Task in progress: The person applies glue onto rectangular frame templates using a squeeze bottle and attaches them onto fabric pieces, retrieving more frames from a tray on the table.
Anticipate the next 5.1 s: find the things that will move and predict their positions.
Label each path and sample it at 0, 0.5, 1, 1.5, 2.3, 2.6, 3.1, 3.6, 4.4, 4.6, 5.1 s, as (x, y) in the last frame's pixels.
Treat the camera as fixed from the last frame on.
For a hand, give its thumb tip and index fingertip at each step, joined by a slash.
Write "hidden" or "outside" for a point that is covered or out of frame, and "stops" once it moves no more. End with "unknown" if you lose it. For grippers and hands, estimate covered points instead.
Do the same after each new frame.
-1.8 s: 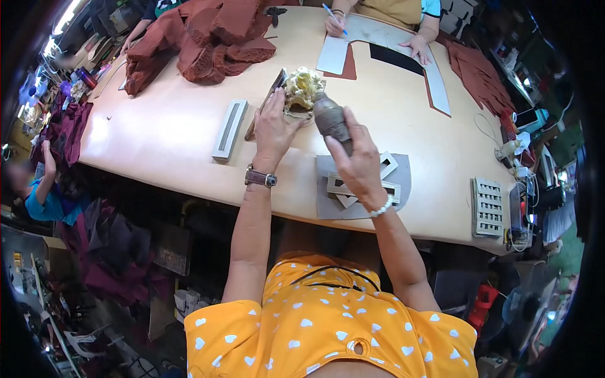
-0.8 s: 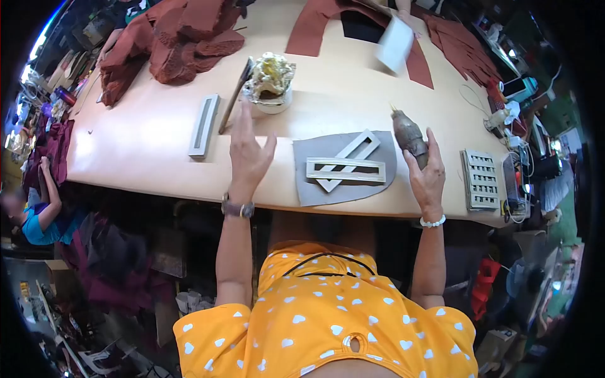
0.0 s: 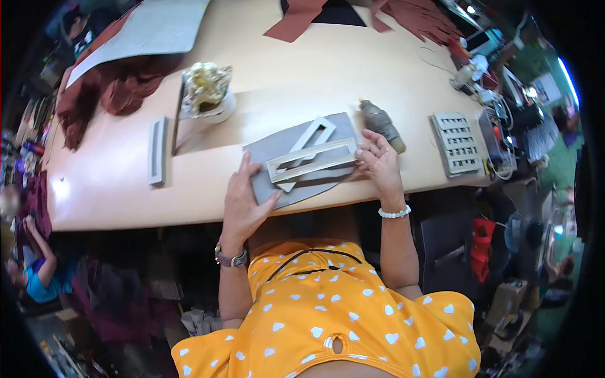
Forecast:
glue squeeze bottle: (381, 127) (381, 127) (381, 127) (381, 127) (374, 120) (368, 122) (366, 120) (365, 121) (327, 175) (373, 144) (381, 132)
gray rectangular frame: (313, 160) (477, 140) (474, 140) (473, 141) hidden hidden hidden hidden hidden hidden hidden
left hand: (272, 195)/(247, 153) (273, 192)/(245, 156) (273, 193)/(249, 156) (273, 194)/(246, 159) (288, 194)/(257, 164) (287, 194)/(257, 165) (286, 194)/(256, 164) (286, 194)/(256, 164) stops
right hand: (360, 151)/(363, 133) (483, 162)/(487, 160) (481, 165)/(485, 163) (479, 162)/(485, 158) (392, 130)/(397, 113) (381, 129)/(395, 111) (377, 127)/(392, 107) (377, 129)/(390, 106) (344, 179)/(354, 149) (390, 149)/(397, 131) (393, 139)/(404, 124)

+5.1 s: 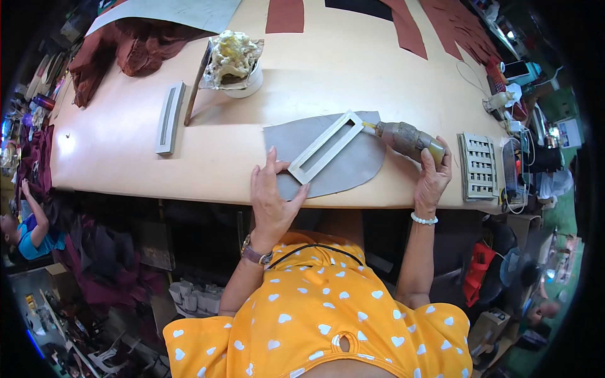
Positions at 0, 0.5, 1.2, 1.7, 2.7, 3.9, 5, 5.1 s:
glue squeeze bottle: (411, 141) (381, 162) (419, 136) (398, 123) stops
gray rectangular frame: (325, 147) (325, 147) (325, 147) (328, 147) (457, 116) hidden hidden hidden
left hand: (301, 186)/(273, 147) (300, 186)/(271, 147) (289, 179)/(271, 147) (292, 179)/(275, 147) (290, 179)/(274, 149) (295, 182)/(279, 151) (303, 185)/(276, 149) (304, 186)/(277, 148)
right hand: (423, 151)/(436, 138) (397, 173)/(413, 153) (437, 157)/(428, 146) (371, 130)/(372, 117) (484, 155)/(485, 149) (417, 145)/(441, 129) (408, 138)/(428, 123) (407, 139)/(428, 122)

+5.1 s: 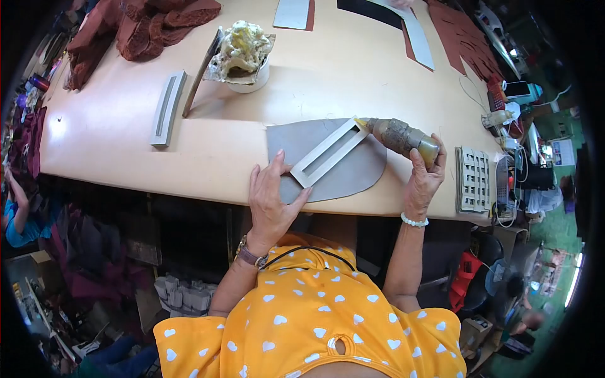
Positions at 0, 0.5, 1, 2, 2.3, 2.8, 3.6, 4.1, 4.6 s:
glue squeeze bottle: (404, 139) (392, 143) (346, 181) (399, 161) (364, 189) (412, 153) (409, 149) stops
gray rectangular frame: (330, 152) (330, 152) (330, 152) (330, 152) (330, 152) (330, 152) (328, 151) (328, 152) (437, 126)
left hand: (305, 189)/(282, 150) (305, 189)/(280, 150) (303, 190)/(274, 147) (305, 189)/(275, 147) (295, 184)/(274, 149) stops
right hand: (412, 150)/(432, 135) (403, 155)/(422, 134) (355, 197)/(381, 165) (410, 172)/(423, 158) (376, 202)/(395, 180) (434, 168)/(435, 160) (365, 133)/(368, 126) (367, 134)/(364, 127) (467, 164)/(467, 157)

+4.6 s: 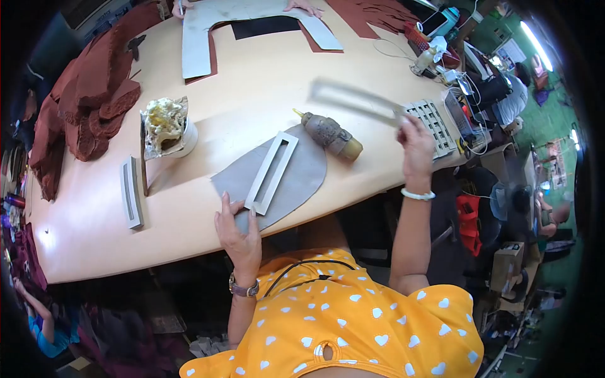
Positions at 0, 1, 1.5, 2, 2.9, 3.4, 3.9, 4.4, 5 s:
glue squeeze bottle: (332, 136) (332, 136) (335, 132) (331, 137) (317, 131) (290, 181) (334, 148) (339, 140) (306, 197)
gray rectangular frame: (357, 102) (435, 129) hidden hidden hidden hidden hidden hidden hidden
right hand: (402, 120)/(399, 113) (435, 157)/(441, 154) (349, 145)/(362, 125) (358, 133)/(359, 123) (335, 129)/(348, 112) (308, 179)/(322, 154) (356, 141)/(360, 127) (355, 139)/(364, 125) (322, 193)/(333, 169)

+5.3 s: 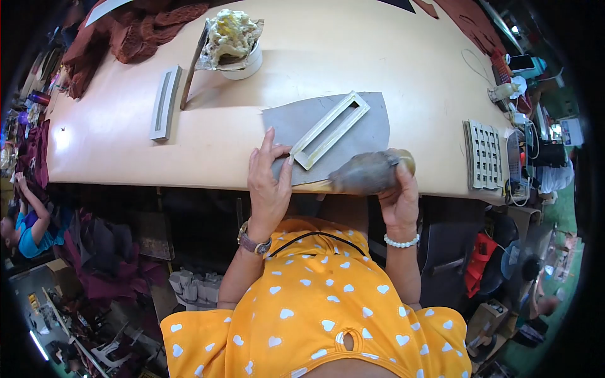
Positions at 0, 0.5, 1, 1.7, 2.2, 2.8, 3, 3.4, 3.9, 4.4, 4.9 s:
glue squeeze bottle: (370, 173) (406, 109) (262, 57) (338, 86) (419, 125) (426, 133) stops
gray rectangular frame: (330, 130) (330, 130) (330, 130) (330, 130) (330, 130) (329, 131) (331, 130) (330, 129) (329, 127) (329, 128) (379, 111)
left hand: (287, 161)/(276, 135) (282, 159)/(258, 127) (240, 71)/(204, 41) (225, 74)/(197, 44) (305, 173)/(273, 124) (304, 174)/(276, 132) stops
right hand: (403, 163)/(393, 151) (429, 129)/(399, 110) (263, 83)/(278, 33) (338, 96)/(353, 61) (405, 125)/(414, 104) (371, 108)/(365, 97) (370, 106)/(364, 97) (373, 102)/(366, 96) (373, 100)/(368, 93) (374, 102)/(368, 94) (433, 99)/(423, 94)

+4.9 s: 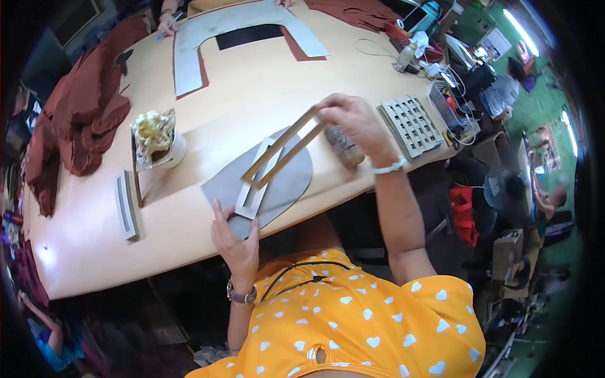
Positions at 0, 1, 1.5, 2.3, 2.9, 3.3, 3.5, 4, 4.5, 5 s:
glue squeeze bottle: (342, 145) (342, 145) (339, 135) (314, 129) (312, 128) (309, 135) (298, 157) (283, 199) (330, 142) (330, 141)
gray rectangular frame: (285, 146) (401, 104) hidden hidden hidden hidden hidden hidden hidden hidden
right hand: (322, 112)/(315, 112) (422, 90)/(422, 88) (336, 146)/(356, 125) (326, 127)/(336, 113) (320, 127)/(333, 114) (318, 132)/(329, 118) (308, 154)/(319, 136) (295, 190)/(300, 171) (342, 140)/(350, 131) (341, 142)/(350, 132)

